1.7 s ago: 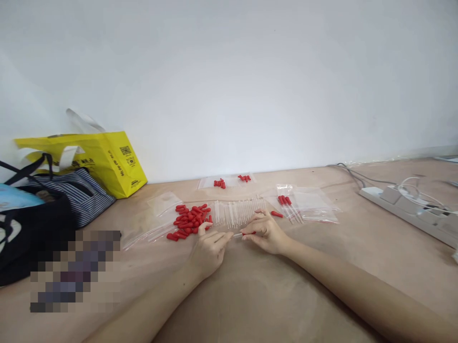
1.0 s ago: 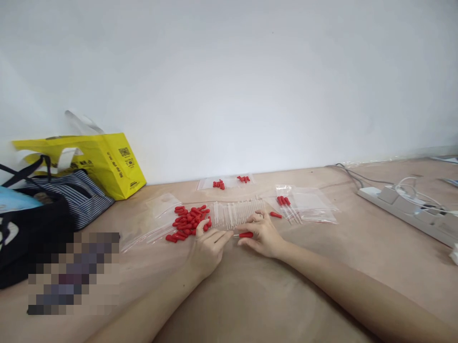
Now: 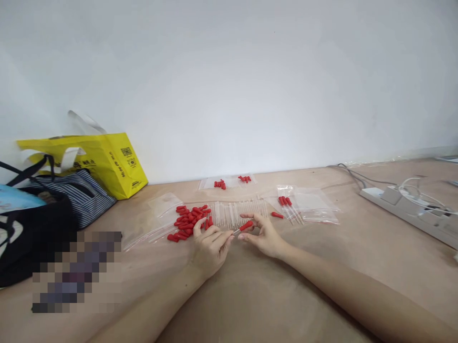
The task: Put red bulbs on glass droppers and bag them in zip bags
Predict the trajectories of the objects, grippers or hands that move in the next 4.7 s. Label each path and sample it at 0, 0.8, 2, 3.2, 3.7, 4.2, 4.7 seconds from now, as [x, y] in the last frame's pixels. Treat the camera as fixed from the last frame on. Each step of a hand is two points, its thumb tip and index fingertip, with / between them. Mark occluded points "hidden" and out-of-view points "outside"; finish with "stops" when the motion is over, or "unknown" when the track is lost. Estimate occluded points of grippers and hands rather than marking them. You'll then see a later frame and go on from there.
glass dropper with red bulb: [242, 229] [280, 200] hidden [274, 205] stops
red rubber bulb: [277, 215] [277, 215] [275, 216] [246, 233] [243, 245] [224, 230] [226, 233]
clear glass dropper tube: hidden hidden hidden [239, 231] [248, 226] [244, 226] [241, 232]
left hand: [231, 235]/[235, 236] [233, 239]/[236, 238] [232, 241]/[236, 241] [232, 243]/[235, 234] [242, 250]/[247, 238] [224, 233]/[230, 230] [229, 235]/[232, 236]
right hand: [238, 237]/[240, 219] [278, 202]/[281, 202] [267, 206]/[269, 209] [250, 234]/[251, 235] [253, 228]/[249, 224] [253, 229]/[250, 231] [248, 235]/[241, 232]

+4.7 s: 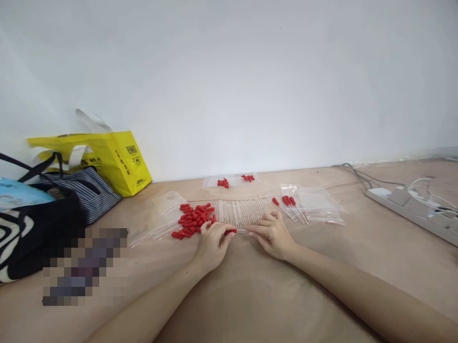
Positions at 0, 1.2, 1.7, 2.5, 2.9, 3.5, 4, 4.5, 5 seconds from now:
red rubber bulb: [230, 231] [233, 237] [234, 239] [249, 210] [276, 200] stops
clear glass dropper tube: [245, 230] [244, 236] [245, 237] [263, 212] [283, 210] hidden hidden hidden [283, 211]
red rubber bulb: hidden hidden hidden hidden hidden hidden [199, 216] [224, 218] [236, 241]
clear glass dropper tube: hidden hidden hidden hidden hidden hidden [263, 210] [258, 213] [249, 231]
left hand: [233, 233]/[235, 234] [238, 236]/[238, 238] [239, 237]/[240, 238] [233, 237]/[238, 228] [233, 238]/[236, 235] [233, 238]/[236, 237] [206, 214]/[204, 214] [218, 215]/[216, 216] [239, 242]/[242, 242]
right hand: [251, 233]/[244, 230] [250, 238]/[245, 237] [249, 237]/[245, 238] [265, 215]/[266, 218] [284, 203]/[287, 205] [270, 204]/[275, 209] [268, 207]/[272, 207] [261, 209]/[263, 211] [257, 232]/[250, 232]

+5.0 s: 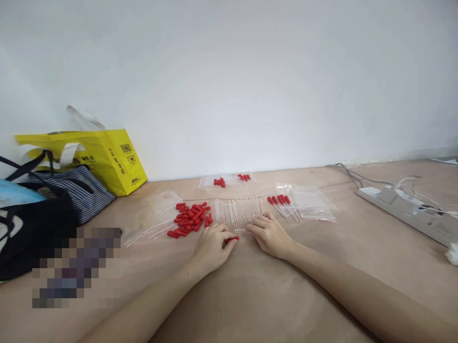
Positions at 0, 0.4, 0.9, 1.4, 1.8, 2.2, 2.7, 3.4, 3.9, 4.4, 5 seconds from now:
red rubber bulb: [232, 239] [229, 232] [229, 233] [232, 236] [231, 238] [230, 235] [260, 195] [270, 200] hidden hidden [271, 200]
clear glass dropper tube: [244, 230] [243, 230] [241, 233] [241, 234] [242, 237] [242, 233] [269, 202] [277, 209] hidden hidden [278, 211]
red rubber bulb: hidden hidden hidden hidden hidden hidden hidden hidden hidden [206, 220] [231, 235]
clear glass dropper tube: hidden hidden hidden hidden hidden hidden hidden hidden [258, 209] [259, 209] [250, 223]
left hand: [235, 240]/[238, 240] [231, 235]/[232, 235] [232, 234]/[236, 233] [235, 237]/[237, 238] [236, 238]/[238, 240] [234, 236]/[235, 236] [233, 238]/[232, 217] [210, 216]/[207, 215] [201, 212]/[199, 210] [214, 220]/[208, 220] [229, 238]/[231, 234]
right hand: [252, 231]/[246, 231] [252, 232]/[246, 233] [247, 235]/[241, 234] [250, 235]/[241, 237] [248, 237]/[239, 239] [246, 235]/[240, 233] [268, 206]/[268, 210] [273, 205]/[275, 209] [262, 208]/[263, 206] [262, 207]/[264, 207] [264, 226]/[251, 223]

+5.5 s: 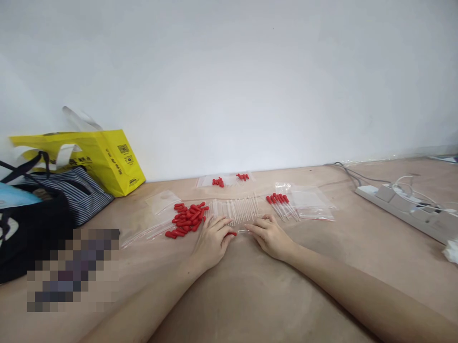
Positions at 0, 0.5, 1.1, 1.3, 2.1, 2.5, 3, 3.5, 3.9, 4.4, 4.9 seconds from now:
red rubber bulb: [232, 233] [229, 231] [230, 234] [230, 235] [232, 238] [233, 238] [230, 234] [231, 238] [230, 238] [233, 223] [266, 197]
clear glass dropper tube: [245, 231] [242, 229] [240, 233] [240, 233] [241, 236] [241, 235] [242, 232] [241, 238] [241, 238] [247, 223] [272, 206]
left hand: [231, 234]/[235, 235] [230, 233]/[233, 233] [231, 233]/[237, 232] [232, 234]/[237, 234] [232, 236]/[239, 238] [234, 237]/[237, 239] [232, 235]/[234, 232] [233, 239]/[234, 239] [234, 239]/[235, 239] [228, 232]/[229, 222] [225, 231]/[227, 226]
right hand: [252, 232]/[244, 230] [250, 233]/[243, 231] [249, 236]/[241, 234] [248, 237]/[241, 236] [247, 241]/[242, 243] [245, 237]/[239, 241] [245, 233]/[243, 232] [244, 236]/[243, 239] [243, 238]/[242, 240] [250, 225]/[249, 227] [270, 203]/[270, 204]

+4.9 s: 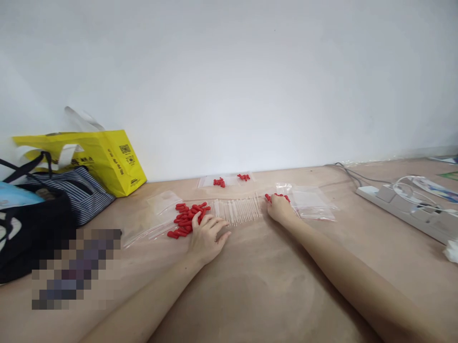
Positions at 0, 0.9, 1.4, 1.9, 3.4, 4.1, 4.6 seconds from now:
red rubber bulb: hidden [195, 217] [204, 222] [222, 227] [228, 231] [229, 229] [232, 235]
clear glass dropper tube: hidden [257, 205] [256, 204] [249, 223] [245, 229] [242, 228] [242, 234]
left hand: [228, 231]/[229, 226] [201, 214]/[199, 213] [214, 223]/[204, 224] [218, 228]/[217, 231] [229, 234]/[232, 231] [229, 231]/[234, 229] [232, 235]/[236, 236]
right hand: [271, 203]/[271, 204] [255, 202]/[259, 199] [256, 198]/[258, 198] [261, 227]/[261, 227] [251, 228]/[251, 230] [247, 234]/[240, 230] [253, 236]/[242, 237]

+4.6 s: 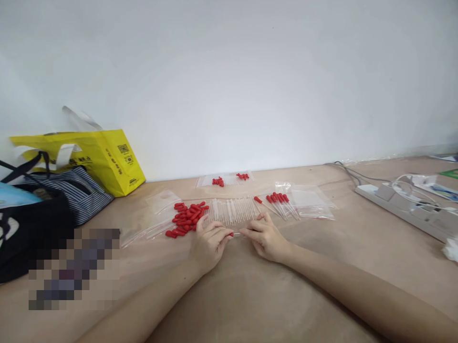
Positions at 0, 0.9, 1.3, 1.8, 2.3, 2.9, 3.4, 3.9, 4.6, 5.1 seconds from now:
red rubber bulb: [230, 234] [231, 237] [230, 233] [231, 233] [261, 195] [262, 199] [269, 197] [270, 196] hidden hidden
clear glass dropper tube: [240, 233] [241, 235] [243, 231] [243, 231] [270, 204] [269, 207] hidden hidden hidden hidden
left hand: [230, 234]/[234, 235] [233, 235]/[236, 236] [230, 236]/[232, 229] [230, 234]/[235, 229] [226, 231]/[230, 227] [226, 232]/[229, 231] [226, 232]/[229, 231] [217, 223]/[219, 221] [207, 205]/[208, 204] [211, 207]/[209, 208]
right hand: [251, 235]/[240, 237] [248, 236]/[236, 236] [247, 232]/[244, 232] [249, 231]/[246, 233] [271, 203]/[273, 208] [267, 207]/[271, 208] [270, 203]/[273, 206] [269, 200]/[274, 204] [265, 204]/[265, 205] [260, 208]/[260, 205]

